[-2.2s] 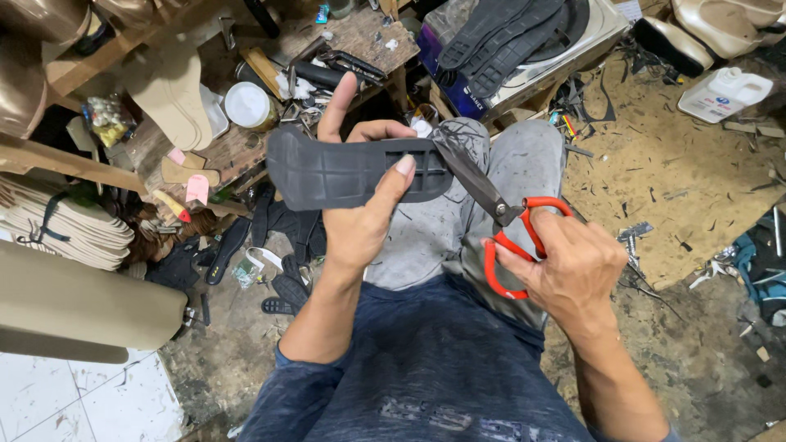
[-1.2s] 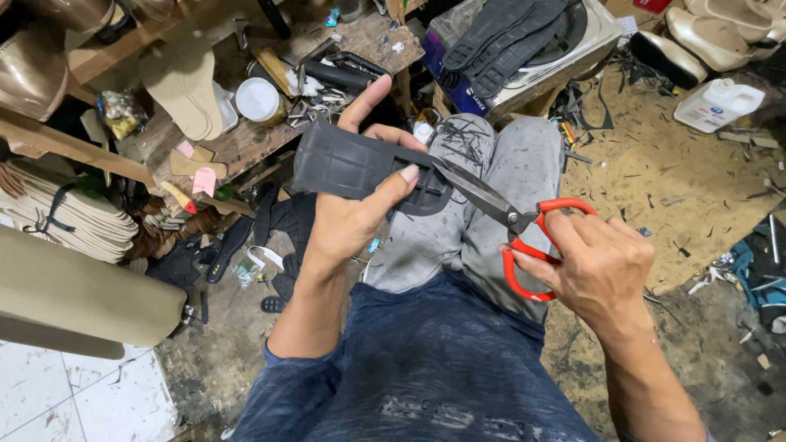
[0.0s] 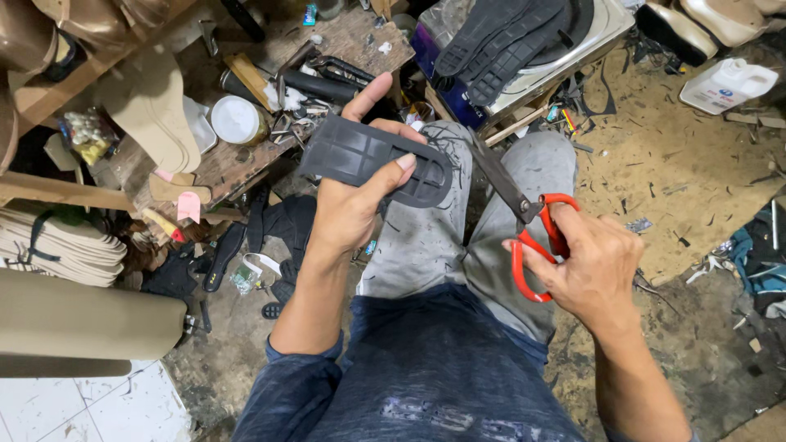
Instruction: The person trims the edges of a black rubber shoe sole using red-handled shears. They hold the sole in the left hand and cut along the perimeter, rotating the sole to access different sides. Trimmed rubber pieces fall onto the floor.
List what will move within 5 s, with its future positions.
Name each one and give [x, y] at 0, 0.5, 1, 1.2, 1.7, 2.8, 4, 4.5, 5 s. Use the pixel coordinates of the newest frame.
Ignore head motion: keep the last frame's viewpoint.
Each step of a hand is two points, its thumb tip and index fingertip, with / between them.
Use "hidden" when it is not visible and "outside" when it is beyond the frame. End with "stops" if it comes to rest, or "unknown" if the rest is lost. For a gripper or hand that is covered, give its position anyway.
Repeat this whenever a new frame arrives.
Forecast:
red-handled shears: [526, 212] [559, 163] [516, 183] [500, 185] [566, 180] [565, 183] [487, 208] [488, 212] [489, 204]
black rubber shoe sole: [375, 161] [420, 164] [401, 114] [413, 125] [340, 186] hidden hidden hidden hidden
black rubber shoe sole: [474, 33] [474, 33] [474, 33] [474, 33] [474, 33] [474, 33] [392, 76] [404, 95] [425, 123]
left hand: [412, 163]/[385, 81] [431, 153]/[430, 109] [403, 127]/[392, 91] [416, 133]/[410, 97] [343, 178]/[338, 166] [476, 49]/[459, 18] [429, 129]/[400, 66] [418, 120]/[409, 88] [440, 153]/[430, 101]
right hand: [507, 247]/[549, 217] [485, 206]/[507, 182] [487, 210]/[508, 203] [485, 211]/[516, 191] [555, 192]/[538, 197] [557, 192]/[538, 196] [482, 235]/[501, 227] [479, 234]/[486, 222] [488, 220]/[493, 209]

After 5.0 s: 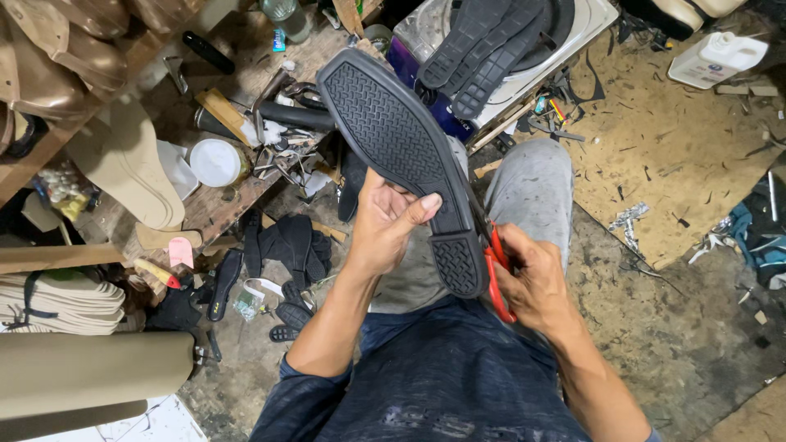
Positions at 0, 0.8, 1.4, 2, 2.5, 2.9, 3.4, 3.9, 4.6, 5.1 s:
red-handled shears: [486, 241] [499, 244] [481, 230] [483, 235] [481, 241] [484, 236] [498, 231] [504, 235] [506, 243] [537, 208]
black rubber shoe sole: [411, 166] [405, 176] [410, 180] [417, 189] [411, 190] [417, 196] [418, 199] [412, 200] [408, 227] [323, 121]
left hand: [431, 200]/[415, 146] [390, 167]/[371, 120] [411, 184]/[391, 135] [411, 186]/[398, 148] [404, 176]/[396, 144] [412, 187]/[404, 158] [414, 193]/[409, 153] [410, 196]/[410, 152] [410, 228]/[421, 187] [274, 124]/[237, 105]
right hand: [487, 258]/[491, 246] [478, 275]/[488, 261] [466, 268]/[503, 246] [464, 273]/[499, 251] [462, 277]/[493, 251] [466, 272]/[500, 248] [478, 263]/[505, 242] [491, 270]/[509, 249] [505, 286]/[526, 257] [526, 243]/[528, 236]

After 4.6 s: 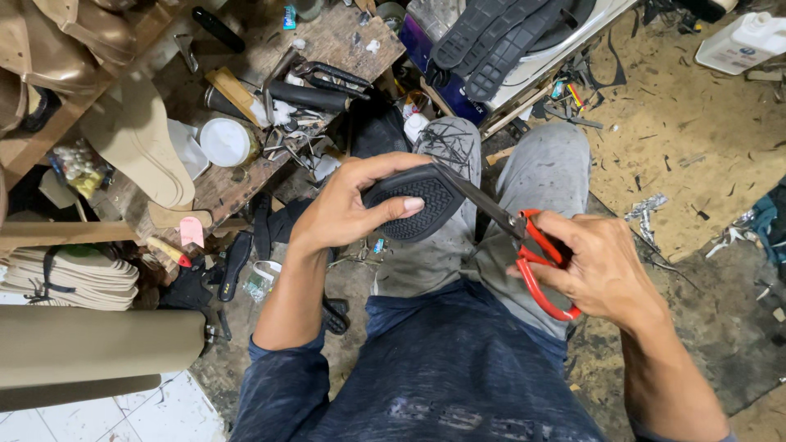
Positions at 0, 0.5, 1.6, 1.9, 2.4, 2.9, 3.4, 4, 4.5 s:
red-handled shears: [516, 226] [549, 191] [475, 199] [474, 202] [476, 216] [483, 218] [471, 216] [474, 224] [473, 223]
black rubber shoe sole: [415, 203] [332, 91] [381, 140] [376, 137] [362, 112] [365, 108] [373, 118] [377, 124] [382, 122]
left hand: [418, 208]/[430, 166] [281, 95]/[243, 77] [408, 168]/[382, 132] [407, 170]/[380, 133] [397, 160]/[353, 105] [398, 163]/[355, 96] [400, 167]/[367, 105] [390, 163]/[366, 103] [399, 173]/[372, 106]
right hand: [513, 270]/[536, 241] [537, 228]/[539, 221] [445, 238]/[489, 198] [444, 239]/[488, 205] [457, 249]/[495, 232] [470, 256]/[495, 234] [450, 251]/[492, 238] [459, 261]/[485, 231] [459, 258]/[486, 237]

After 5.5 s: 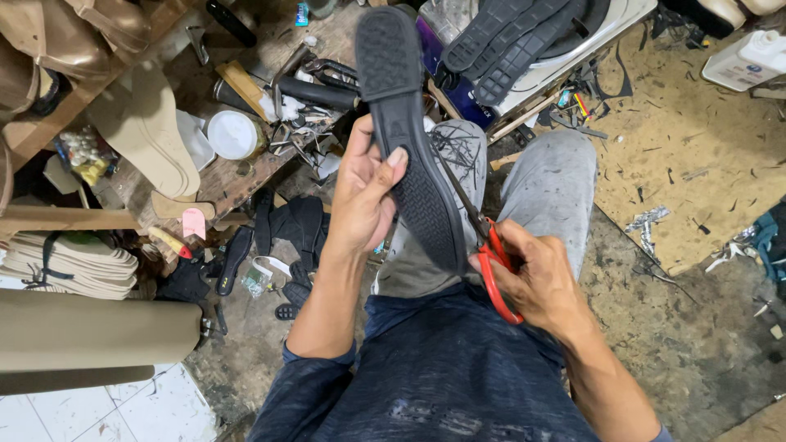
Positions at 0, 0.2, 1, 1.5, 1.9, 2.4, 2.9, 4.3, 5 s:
red-handled shears: [483, 232] [482, 236] [481, 222] [511, 228] [501, 248] [482, 223] [488, 215] [503, 227] [499, 221]
black rubber shoe sole: [408, 145] [400, 148] [418, 179] [423, 179] [424, 192] [422, 207] [430, 206] [401, 184] [410, 200]
left hand: [403, 154]/[395, 117] [404, 160]/[378, 115] [426, 182]/[403, 132] [428, 181]/[401, 126] [381, 145]/[377, 112] [397, 162]/[380, 122] [414, 173]/[404, 145] [393, 192]/[415, 153] [398, 183]/[390, 157]
right hand: [476, 260]/[496, 252] [478, 268]/[487, 258] [479, 251]/[498, 234] [486, 270]/[487, 250] [477, 281]/[497, 268] [475, 255]/[499, 226] [470, 247]/[507, 225] [503, 262]/[528, 235] [482, 255]/[514, 226]

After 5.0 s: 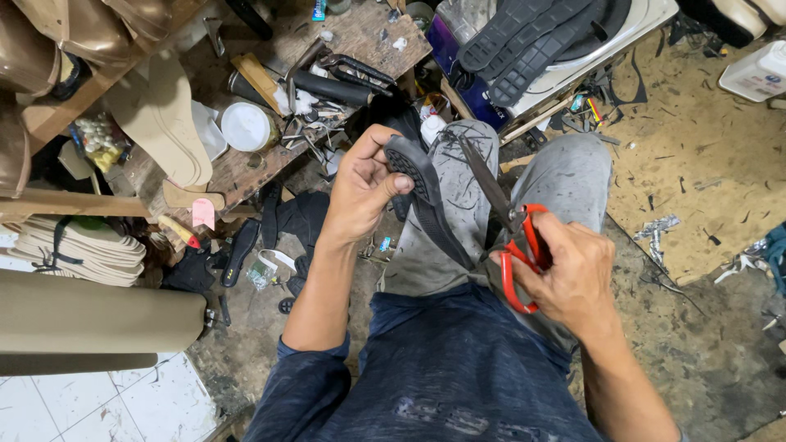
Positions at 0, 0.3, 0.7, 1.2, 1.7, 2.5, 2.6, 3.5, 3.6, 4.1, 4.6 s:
red-handled shears: [512, 221] [505, 223] [510, 228] [562, 193] [589, 196] [497, 203] [496, 203] [507, 213] [498, 215] [495, 223] [505, 221]
black rubber shoe sole: [424, 196] [423, 178] [415, 181] [455, 218] [386, 59] [401, 137] [404, 140] [386, 121] [389, 124] [391, 130] [399, 131]
left hand: [413, 179]/[405, 153] [422, 187]/[422, 157] [411, 192]/[427, 154] [446, 203]/[447, 168] [331, 120]/[329, 115] [432, 170]/[409, 129] [430, 172]/[405, 130] [406, 152]/[387, 103] [401, 152]/[395, 107] [410, 159]/[393, 112] [400, 158]/[399, 114]
right hand: [493, 254]/[527, 227] [491, 259]/[526, 226] [502, 263]/[538, 241] [490, 241]/[526, 212] [533, 221]/[551, 213] [464, 240]/[512, 208] [462, 241]/[511, 213] [482, 244]/[518, 222] [480, 244]/[517, 228] [480, 252]/[516, 235] [480, 251]/[524, 239]

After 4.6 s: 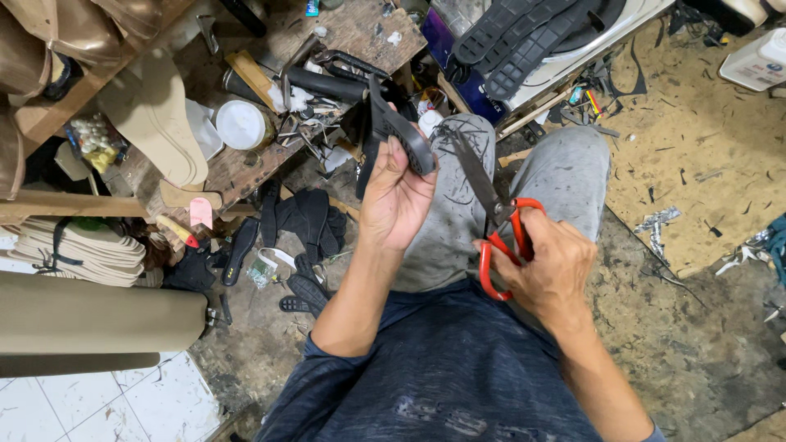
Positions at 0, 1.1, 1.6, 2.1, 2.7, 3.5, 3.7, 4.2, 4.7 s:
red-handled shears: [501, 215] [494, 232] [504, 238] [537, 212] [574, 206] [595, 204] [591, 201] [588, 199] [556, 225]
black rubber shoe sole: [393, 126] [381, 115] [364, 114] [390, 167] [391, 143] hidden hidden hidden hidden
black rubber shoe sole: [491, 22] [491, 22] [491, 22] [491, 22] [491, 22] [491, 22] [491, 22] [487, 28] [445, 76]
left hand: [393, 154]/[392, 109] [400, 150]/[376, 98] [392, 151]/[365, 103] [388, 179]/[393, 160] [464, 159]/[470, 136] [541, 161]/[545, 158] [538, 80]/[541, 78] [505, 6]/outside [464, 114]/[457, 74]
right hand: [476, 246]/[520, 234] [475, 262]/[505, 247] [496, 262]/[505, 252] [522, 239]/[525, 234] [562, 217]/[553, 226] [584, 214]/[565, 220] [581, 212]/[563, 217] [574, 213]/[558, 219] [543, 250]/[541, 241]

